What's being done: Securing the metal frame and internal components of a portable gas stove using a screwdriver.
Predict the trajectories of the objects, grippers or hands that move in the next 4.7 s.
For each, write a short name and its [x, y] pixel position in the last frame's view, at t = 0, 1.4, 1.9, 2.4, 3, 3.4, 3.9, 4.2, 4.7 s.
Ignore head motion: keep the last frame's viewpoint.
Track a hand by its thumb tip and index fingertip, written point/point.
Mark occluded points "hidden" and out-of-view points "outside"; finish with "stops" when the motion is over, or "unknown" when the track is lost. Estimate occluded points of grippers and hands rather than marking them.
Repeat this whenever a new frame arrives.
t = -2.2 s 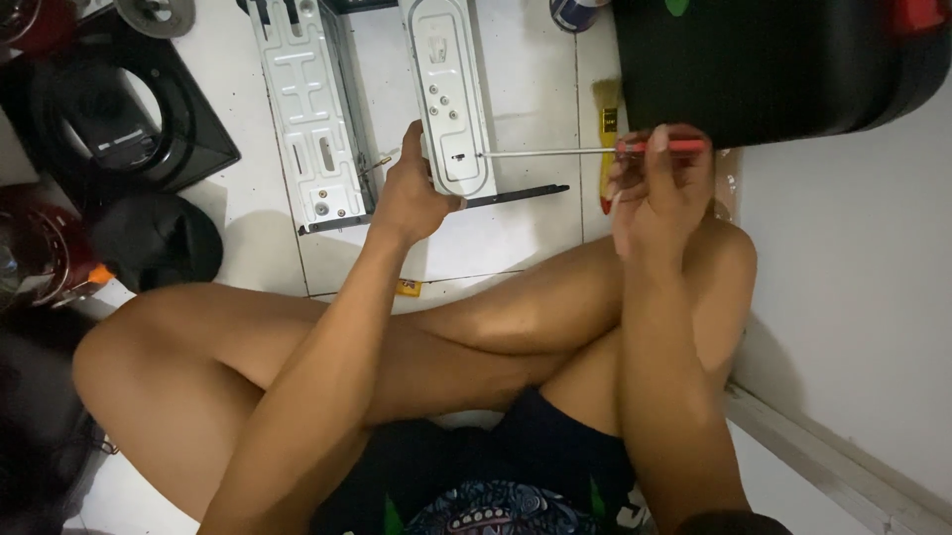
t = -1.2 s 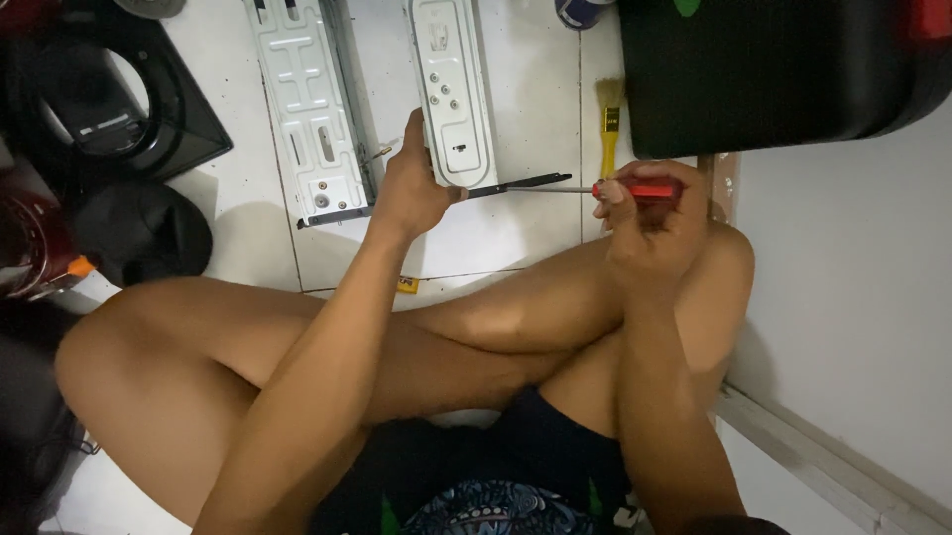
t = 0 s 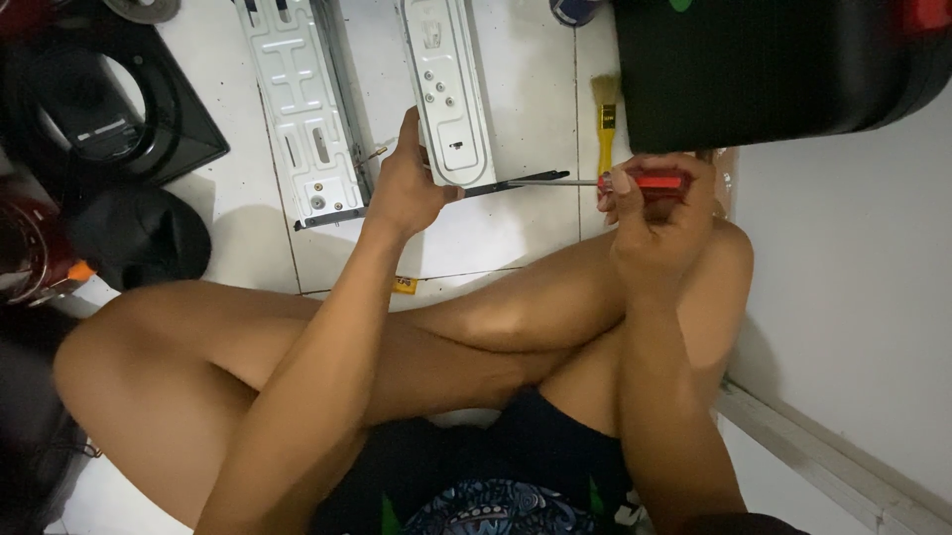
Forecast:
red-handled screwdriver: [598, 183] [580, 191] [572, 195] [554, 197] [543, 198] [526, 202] [528, 205] [540, 205] [545, 198]
right hand: [626, 167]/[649, 162] [594, 179]/[621, 175] [577, 188]/[606, 182] [533, 200]/[569, 190] [533, 198]/[573, 190] [535, 198]/[561, 194] [554, 209]/[571, 214] [563, 201]/[565, 185] [559, 223]/[572, 177]

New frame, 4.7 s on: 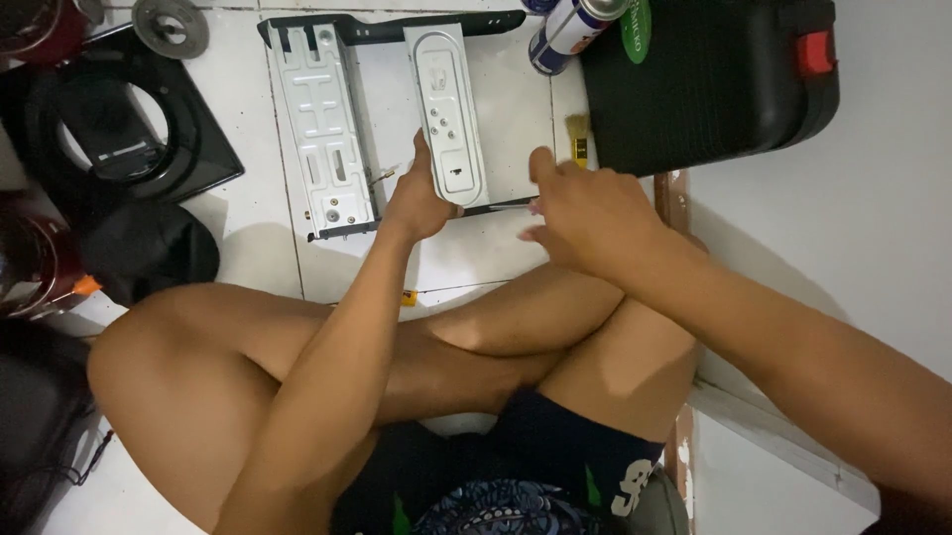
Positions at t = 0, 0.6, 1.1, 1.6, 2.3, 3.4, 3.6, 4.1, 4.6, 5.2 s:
red-handled screwdriver: [527, 207] [516, 209] [508, 206] [512, 207] [515, 204] [504, 205] [506, 202] [500, 216] [505, 206] [512, 202]
left hand: [457, 209]/[418, 131] [459, 209]/[419, 132] [458, 209]/[416, 129] [461, 208]/[417, 129] [459, 206]/[415, 127] [461, 203]/[415, 125] [461, 202]/[417, 127] [469, 219]/[425, 127] [465, 214]/[439, 121] [466, 210]/[440, 118]
right hand: [540, 227]/[548, 188] [539, 206]/[544, 196] [538, 203]/[540, 200] [545, 204]/[539, 201] [531, 199]/[540, 185] [540, 204]/[542, 213] [535, 205]/[540, 216] [539, 205]/[534, 202] [544, 202]/[539, 205] [547, 214]/[545, 180]

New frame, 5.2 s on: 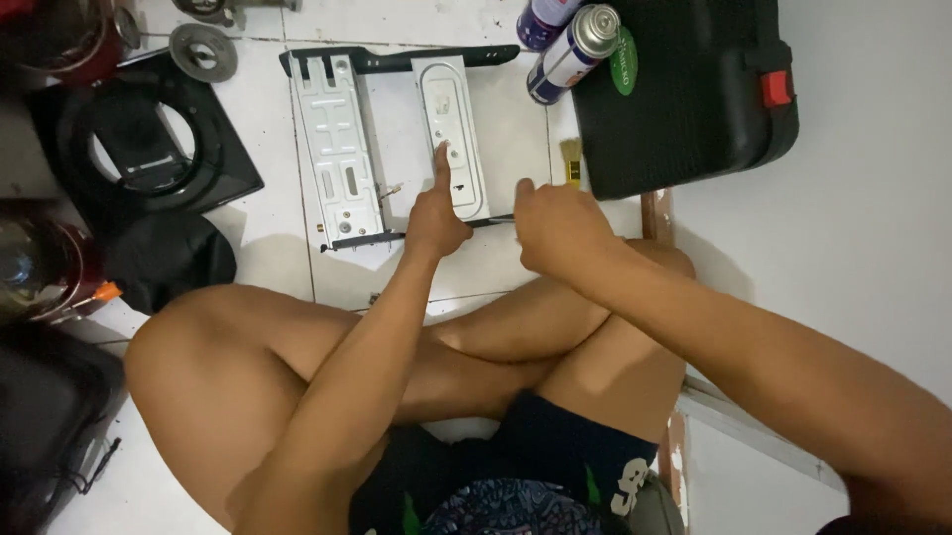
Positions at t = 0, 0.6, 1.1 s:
right hand: [540, 230]/[537, 201] [534, 233]/[529, 217] [532, 234]/[530, 228]

